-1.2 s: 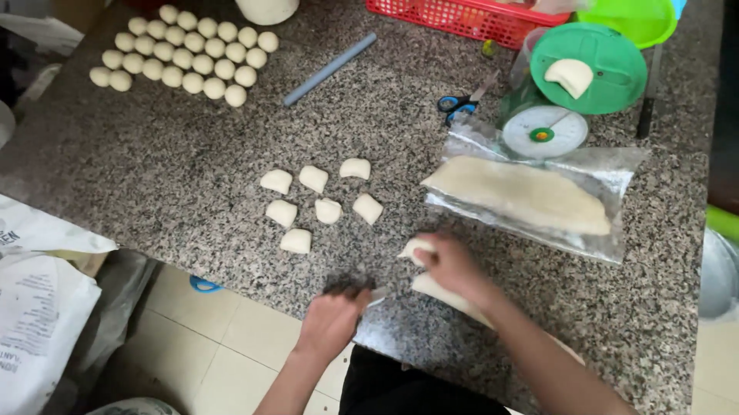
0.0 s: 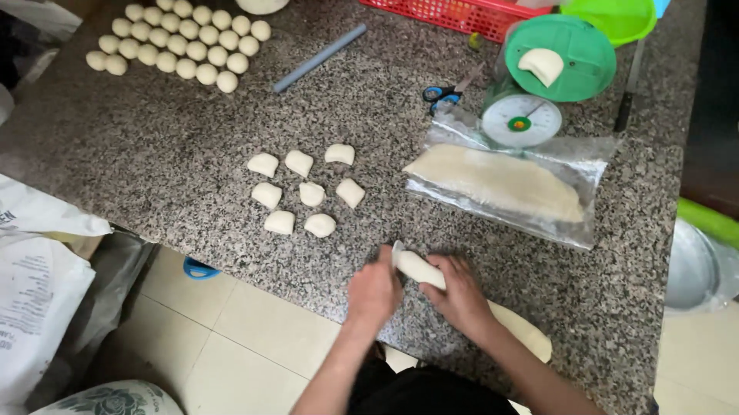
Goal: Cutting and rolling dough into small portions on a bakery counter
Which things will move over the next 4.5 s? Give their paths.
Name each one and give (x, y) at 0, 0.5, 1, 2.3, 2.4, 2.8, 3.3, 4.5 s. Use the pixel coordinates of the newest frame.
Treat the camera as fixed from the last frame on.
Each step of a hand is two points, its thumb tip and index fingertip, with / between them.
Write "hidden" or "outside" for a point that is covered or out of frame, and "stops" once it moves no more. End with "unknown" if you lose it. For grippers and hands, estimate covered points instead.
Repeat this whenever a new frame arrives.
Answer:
small knife: (396, 252) (428, 266) (397, 295) (380, 260) (380, 257) (426, 266) (454, 282) (398, 261)
long dough log: (479, 304) (486, 304) (489, 304) (489, 304) (489, 304) (490, 302) (496, 308) (501, 314)
curved dough piece: (542, 65) (542, 65) (542, 65) (370, 58) (322, 117) stops
oblong dough piece: hidden (589, 75) (589, 75) (589, 75) (589, 75) (589, 75) (589, 75) (572, 75)
left hand: (395, 277)/(390, 258) (419, 290)/(420, 275) (385, 313)/(392, 295) (375, 283)/(372, 269) (374, 283)/(372, 270) (423, 293)/(416, 271) (445, 310)/(445, 293) (390, 288)/(389, 269)
right hand: (422, 284)/(427, 260) (429, 282)/(428, 264) (412, 281)/(416, 253) (378, 64)/(391, 19) (351, 116)/(356, 60) (442, 289)/(443, 261) (457, 296)/(453, 278) (539, 76)/(562, 50)

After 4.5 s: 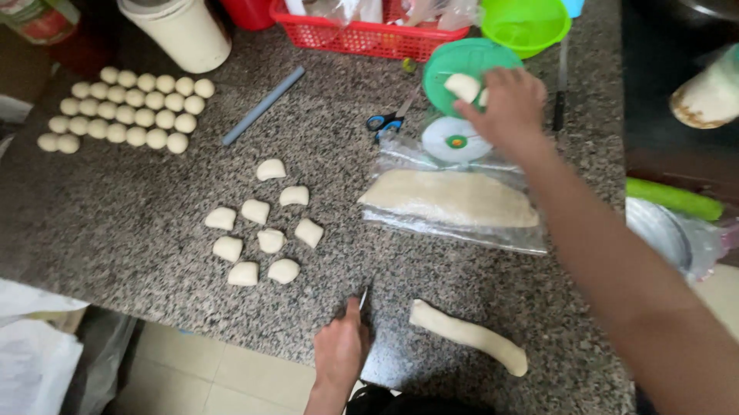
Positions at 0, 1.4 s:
small knife: (363, 299) (336, 328)
oblong dough piece: (485, 98) (370, 321)
left hand: (357, 328)/(354, 308) (319, 344)/(323, 338)
right hand: (455, 103)/(472, 75) (362, 324)/(363, 310)

